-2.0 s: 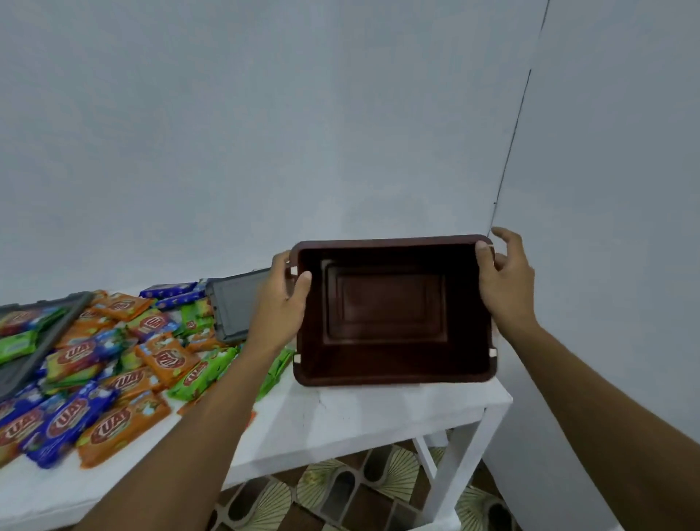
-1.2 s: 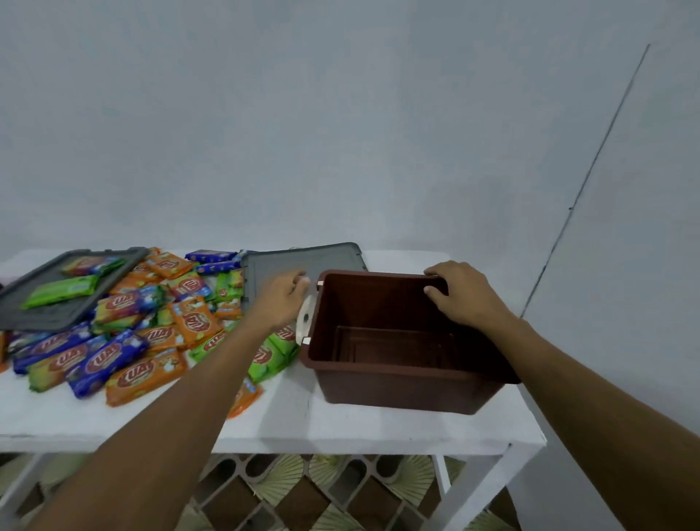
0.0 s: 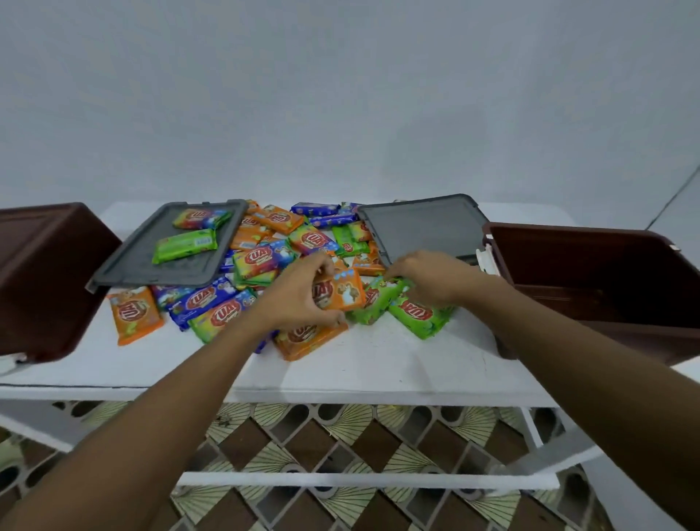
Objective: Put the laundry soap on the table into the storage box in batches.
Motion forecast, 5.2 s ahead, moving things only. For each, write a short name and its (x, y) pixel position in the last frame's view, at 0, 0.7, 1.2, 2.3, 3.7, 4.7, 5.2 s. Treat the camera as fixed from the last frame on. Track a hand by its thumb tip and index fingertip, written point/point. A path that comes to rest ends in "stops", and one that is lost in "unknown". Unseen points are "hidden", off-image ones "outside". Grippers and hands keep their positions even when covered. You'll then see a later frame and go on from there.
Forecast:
orange soap packet: (337, 292) (325, 275) (483, 215) (520, 295) stops
green soap packet: (377, 298) (390, 259) (621, 211) (586, 295) stops
orange soap packet: (308, 338) (308, 338) (308, 338) (308, 338) (326, 328) (423, 237) (543, 287)
green soap packet: (418, 314) (418, 314) (418, 314) (418, 314) (389, 330) (531, 235) (616, 312)
left hand: (346, 314)/(335, 275) (335, 295)/(324, 254) (507, 236)/(494, 201) (526, 303)/(522, 276) (333, 352)/(337, 294) (435, 208)/(440, 207) (562, 275)/(563, 268)
right hand: (411, 290)/(383, 274) (396, 251)/(403, 252) (592, 209)/(585, 208) (604, 316)/(593, 282) (416, 334)/(382, 300) (507, 224)/(513, 227) (613, 311)/(603, 296)

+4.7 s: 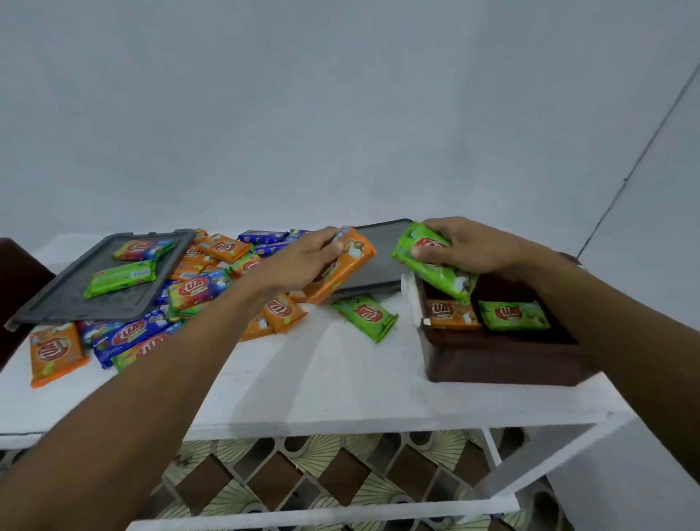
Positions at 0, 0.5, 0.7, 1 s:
orange soap packet: (339, 266) (464, 309) (457, 342) (462, 349)
green soap packet: (434, 262) (537, 330) (534, 341) (532, 349)
left hand: (345, 238)/(354, 237) (479, 297)/(481, 290) (466, 337)/(473, 333) (456, 342)/(466, 344)
right hand: (409, 252)/(418, 255) (529, 330)/(521, 316) (522, 339)/(503, 327) (526, 346)/(510, 343)

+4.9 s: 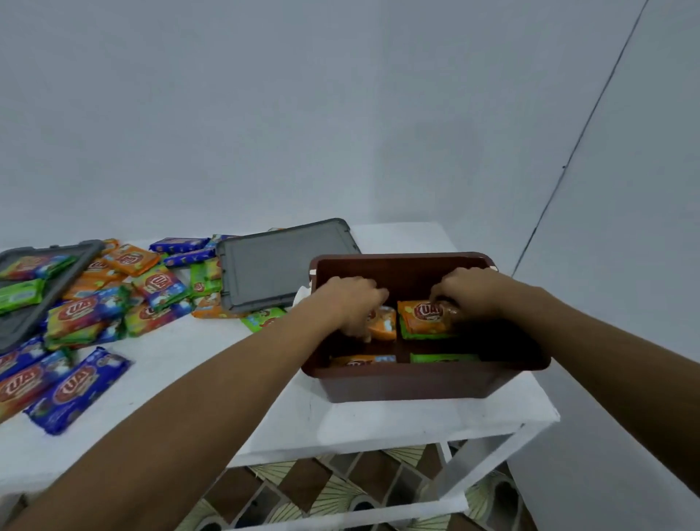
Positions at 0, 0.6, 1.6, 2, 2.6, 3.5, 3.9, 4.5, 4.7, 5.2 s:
orange soap packet: (377, 323) (378, 319) (362, 326) stops
rainbow soap packet: (26, 383) (26, 383) (26, 383) (3, 395) (64, 388) (297, 267) (363, 350) (359, 368) stops
blue soap packet: (77, 389) (77, 389) (77, 389) (77, 389) (107, 397) (383, 284) (432, 354) (435, 365) (441, 366) (441, 366)
left hand: (371, 337)/(382, 296) (366, 331)/(380, 290) (191, 339)/(203, 315) (65, 367)/(66, 353) (36, 415)/(54, 376) (304, 247)/(314, 233) (380, 343)/(384, 333) (357, 351)/(372, 354) (361, 327)/(373, 328) (314, 306)/(322, 294)
right hand: (444, 317)/(431, 301) (433, 330)/(431, 296) (267, 298)/(269, 290) (171, 381)/(166, 361) (103, 418)/(105, 373) (367, 274)/(367, 268) (448, 348)/(437, 344) (442, 353)/(425, 352) (426, 342)/(412, 330) (377, 306)/(370, 306)

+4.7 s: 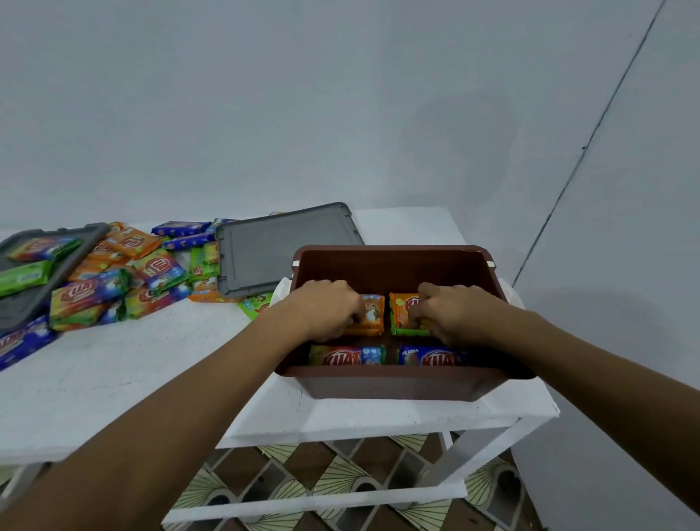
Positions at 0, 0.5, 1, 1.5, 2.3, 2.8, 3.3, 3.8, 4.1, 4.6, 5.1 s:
rainbow soap packet: (89, 291) (89, 291) (89, 291) (87, 292) (193, 248) (357, 254) (364, 306) (365, 306) (359, 304) stops
rainbow soap packet: (159, 269) (159, 269) (159, 269) (150, 266) (238, 234) (417, 284) (422, 308) (422, 305) (420, 305) (410, 310) (410, 310)
left hand: (354, 315)/(367, 315) (303, 292)/(314, 280) (116, 314)/(121, 287) (88, 313)/(74, 271) (181, 285)/(183, 222) (352, 280)/(361, 219) (348, 325)/(365, 279) (353, 319)/(367, 277) (348, 310)/(348, 294) (197, 320)/(206, 288) (149, 342)/(151, 320)
right hand: (421, 332)/(408, 319) (368, 293)/(362, 294) (190, 293)/(191, 295) (132, 287)/(156, 250) (221, 267)/(231, 212) (416, 311)/(409, 264) (427, 321)/(421, 281) (424, 320)/(429, 286) (415, 315)/(420, 294) (259, 291)/(267, 290) (210, 352)/(248, 309)

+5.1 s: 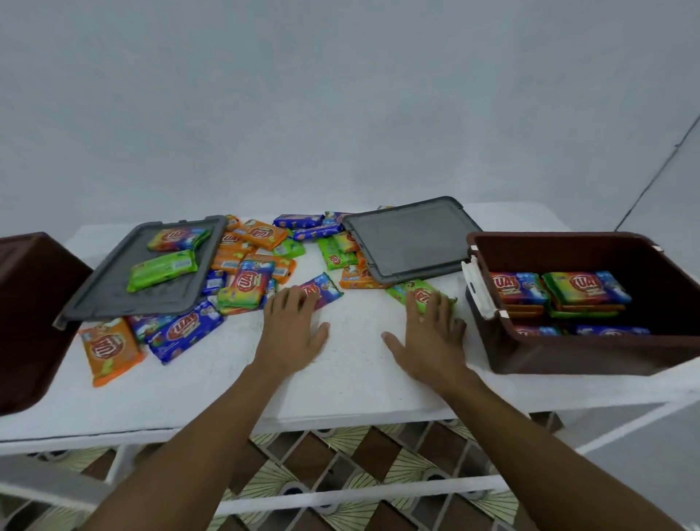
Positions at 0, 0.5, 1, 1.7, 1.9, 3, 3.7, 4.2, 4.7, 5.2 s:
rainbow soap packet: (315, 292) (321, 309) (319, 318) (395, 266) (482, 243) (558, 338) (536, 342) stops
green soap packet: (420, 296) (393, 318) (389, 327) (486, 261) (570, 258) (604, 338) (594, 339) stops
rainbow soap packet: (246, 285) (246, 285) (246, 285) (246, 285) (246, 285) (246, 285) (246, 285) (246, 285) (255, 283) (270, 308)
orange soap packet: (360, 277) (360, 277) (360, 277) (360, 277) (360, 277) (360, 277) (360, 277) (360, 277) (357, 275) (344, 311)
left hand: (326, 322)/(314, 304) (319, 328)/(308, 296) (321, 339)/(312, 297) (401, 249)/(396, 247) (488, 225)/(482, 218) (553, 324)/(546, 302) (530, 302)/(516, 297) (363, 319)/(361, 294) (263, 310)/(251, 282) (265, 330)/(250, 285)
right hand: (386, 332)/(411, 293) (400, 335)/(387, 307) (413, 340)/(366, 316) (473, 257)/(476, 254) (564, 243)/(555, 248) (603, 307)/(578, 291) (591, 299)/(564, 278) (460, 271)/(448, 266) (336, 316)/(334, 281) (313, 345)/(324, 322)

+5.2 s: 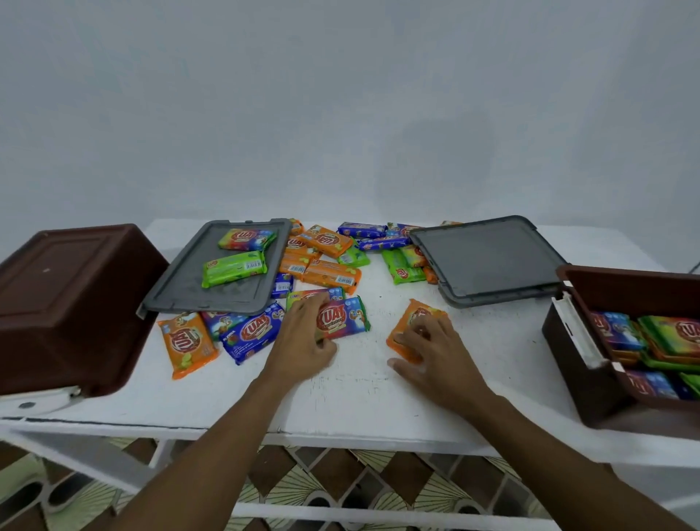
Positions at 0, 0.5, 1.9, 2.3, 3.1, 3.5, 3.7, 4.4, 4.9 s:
rainbow soap packet: (339, 317) (343, 324) (657, 306) (614, 326) (588, 332) (589, 335) (579, 331) stops
orange soap packet: (417, 328) (401, 339) outside outside (683, 336) (681, 337) (674, 337) (648, 338) (648, 338)
blue soap packet: (253, 332) (253, 332) (253, 332) (253, 332) (253, 332) (253, 332) (253, 332) (277, 330) (296, 346)
rainbow soap packet: (312, 297) (312, 297) (312, 297) (312, 297) (312, 297) (312, 297) (312, 297) (315, 304) (362, 337)
left hand: (335, 340)/(324, 293) (349, 341)/(332, 290) (687, 335)/(670, 277) (610, 343)/(618, 296) (574, 347)/(595, 296) (597, 350)/(574, 315) (568, 315)/(553, 293) (290, 359)/(281, 339) (301, 363)/(283, 327)
right hand: (389, 361)/(396, 338) (400, 365)/(409, 312) outside outside/(697, 312) (683, 348)/(675, 305) (669, 353)/(659, 317) (631, 324)/(623, 315) (338, 334)/(323, 302) (358, 359)/(371, 331)

